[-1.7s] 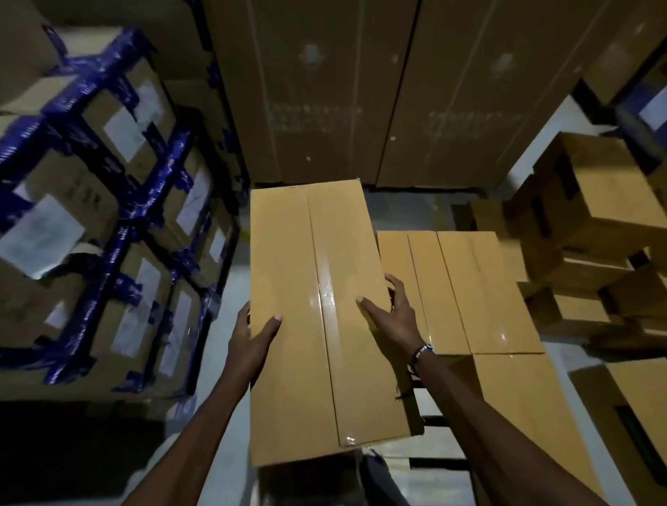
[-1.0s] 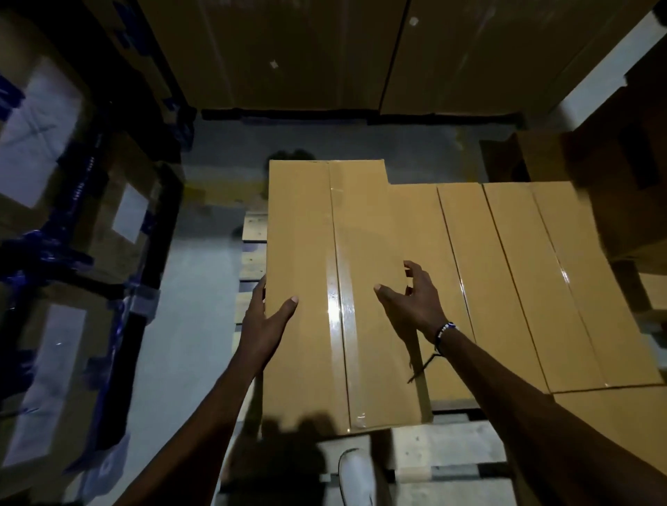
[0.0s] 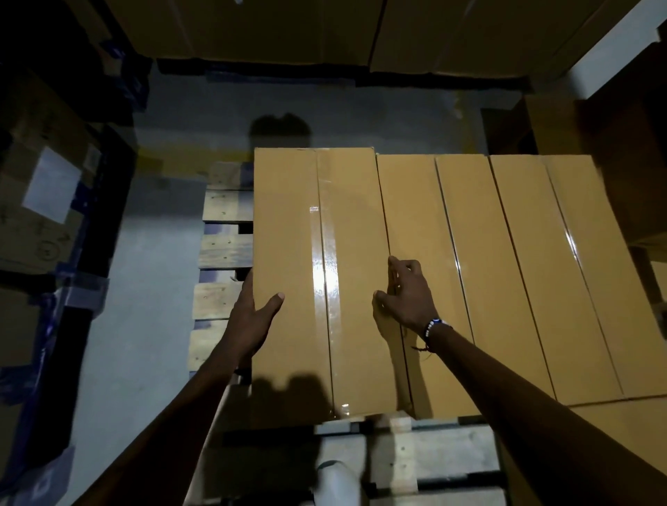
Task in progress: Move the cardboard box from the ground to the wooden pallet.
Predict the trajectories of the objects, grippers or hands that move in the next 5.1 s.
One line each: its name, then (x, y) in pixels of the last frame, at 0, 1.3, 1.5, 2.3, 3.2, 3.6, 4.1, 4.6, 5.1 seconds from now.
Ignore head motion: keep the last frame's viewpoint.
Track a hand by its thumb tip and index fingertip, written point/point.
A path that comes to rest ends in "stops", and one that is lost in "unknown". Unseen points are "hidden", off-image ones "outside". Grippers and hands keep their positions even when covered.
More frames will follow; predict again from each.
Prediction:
taped brown cardboard box: (325, 276) (324, 288) (326, 289) (337, 292) stops
left hand: (281, 292)/(260, 266) (299, 382)/(258, 333) (299, 382)/(258, 336) unknown
right hand: (373, 294)/(392, 259) (397, 386)/(406, 339) (395, 389)/(404, 343) unknown

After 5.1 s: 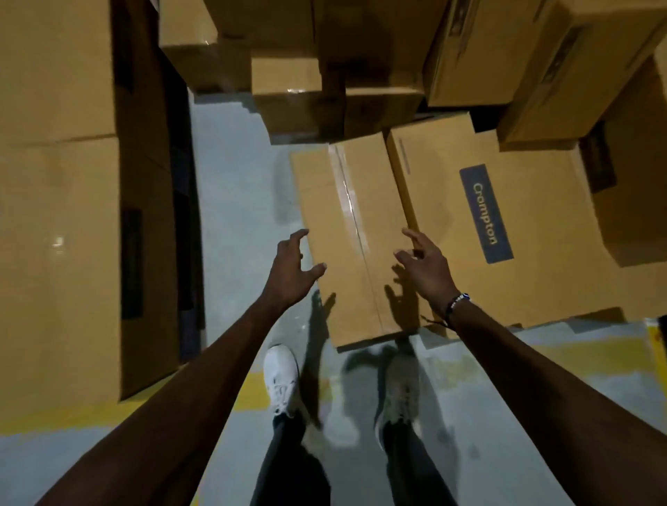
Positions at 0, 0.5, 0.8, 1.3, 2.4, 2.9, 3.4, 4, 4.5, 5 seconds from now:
taped brown cardboard box: (354, 238) (353, 237) (351, 236) (341, 237) hidden hidden hidden hidden hidden outside
left hand: (328, 265)/(306, 232) (344, 265)/(317, 231) (340, 263)/(312, 229) (318, 256)/(291, 220) unknown
right hand: (397, 251)/(402, 229) (384, 252)/(397, 228) (383, 250)/(402, 224) (376, 245)/(394, 223) unknown

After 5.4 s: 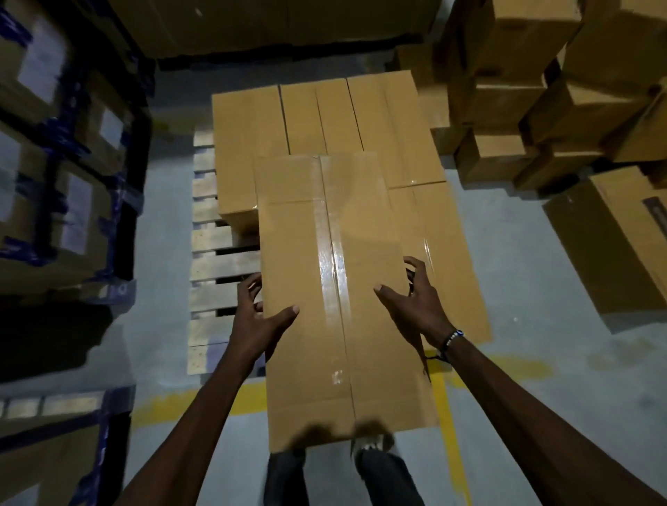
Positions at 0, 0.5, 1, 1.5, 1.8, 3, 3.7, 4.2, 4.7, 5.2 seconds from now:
taped brown cardboard box: (339, 292) (336, 283) (346, 279) stops
left hand: (298, 310)/(266, 278) (308, 296)/(287, 272) (319, 288)/(300, 267) (324, 291)/(306, 272) (323, 292)/(305, 275) (332, 341)/(308, 317) (333, 346)/(309, 328) (331, 344)/(309, 327) (332, 346)/(310, 328) (339, 335)/(319, 318)
right hand: (379, 289)/(402, 261) (368, 275)/(384, 261) (371, 268)/(386, 257) (376, 273)/(388, 264) (377, 274)/(388, 264) (403, 355)/(411, 317) (402, 360)/(411, 323) (402, 357)/(411, 323) (402, 357)/(411, 323) (437, 351)/(442, 322)

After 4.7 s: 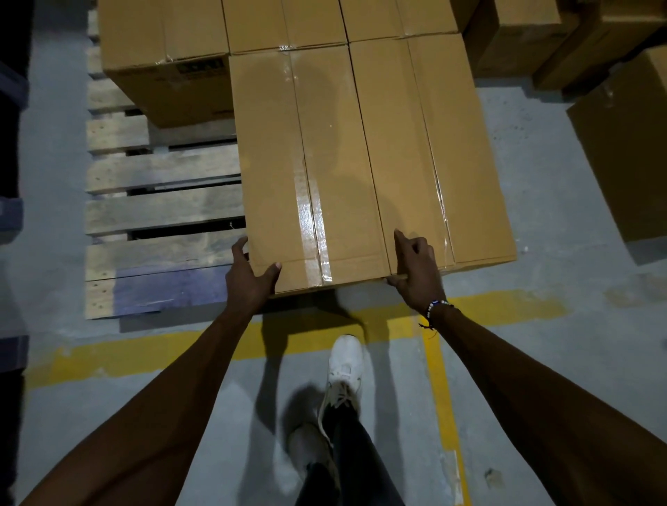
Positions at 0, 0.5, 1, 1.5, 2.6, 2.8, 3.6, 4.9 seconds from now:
taped brown cardboard box: (306, 165) (304, 178) stops
brown Crompton cardboard box: (627, 146) (627, 146) (627, 146) (627, 146) (627, 146) (627, 146) (627, 146) (579, 166)
left hand: (281, 265)/(247, 241) (281, 233)/(250, 209) unknown
right hand: (386, 283)/(400, 233) (445, 258)/(455, 213) unknown

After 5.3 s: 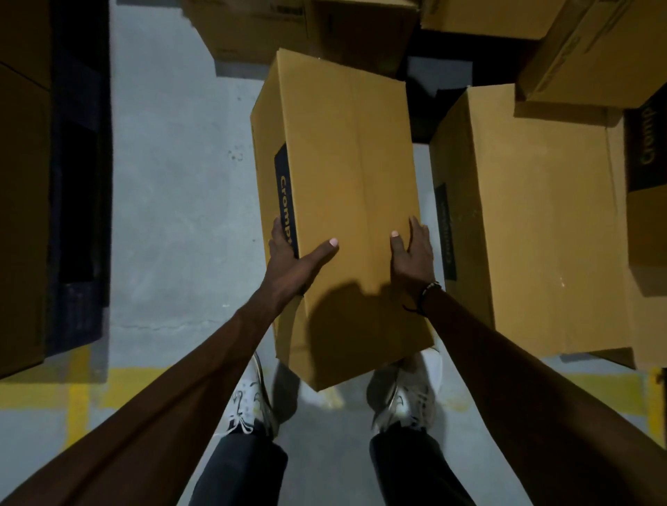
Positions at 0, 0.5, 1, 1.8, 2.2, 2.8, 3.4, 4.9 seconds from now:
brown Crompton cardboard box: (342, 219) (339, 211) outside hidden hidden hidden hidden outside
left hand: (336, 239)/(282, 214) (303, 229)/(247, 193) unknown
right hand: (394, 230)/(412, 216) (389, 221)/(420, 195) unknown

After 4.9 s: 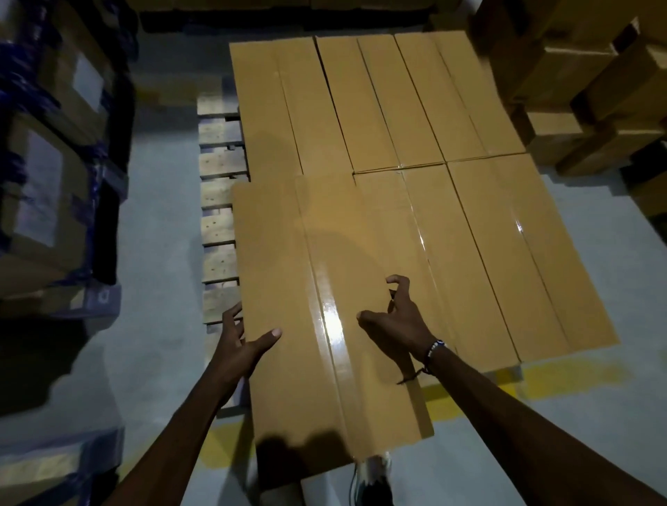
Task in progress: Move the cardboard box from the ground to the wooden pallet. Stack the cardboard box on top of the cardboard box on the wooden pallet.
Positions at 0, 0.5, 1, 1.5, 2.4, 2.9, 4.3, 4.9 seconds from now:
brown Crompton cardboard box: (323, 318) (327, 295) (326, 291) (322, 292) (324, 294) (323, 289) (346, 325) (346, 325)
left hand: (281, 332)/(251, 302) (291, 317)/(264, 291) (291, 318)/(267, 293) (294, 317)/(267, 294) (297, 380)/(270, 351) (295, 373)/(269, 344) (372, 345)/(318, 273) unknown
right hand: (363, 317)/(388, 284) (362, 305)/(384, 280) (362, 304)/(380, 280) (373, 329)/(384, 290) (398, 409)/(400, 355) (395, 399)/(397, 354) (479, 368)/(505, 288) unknown

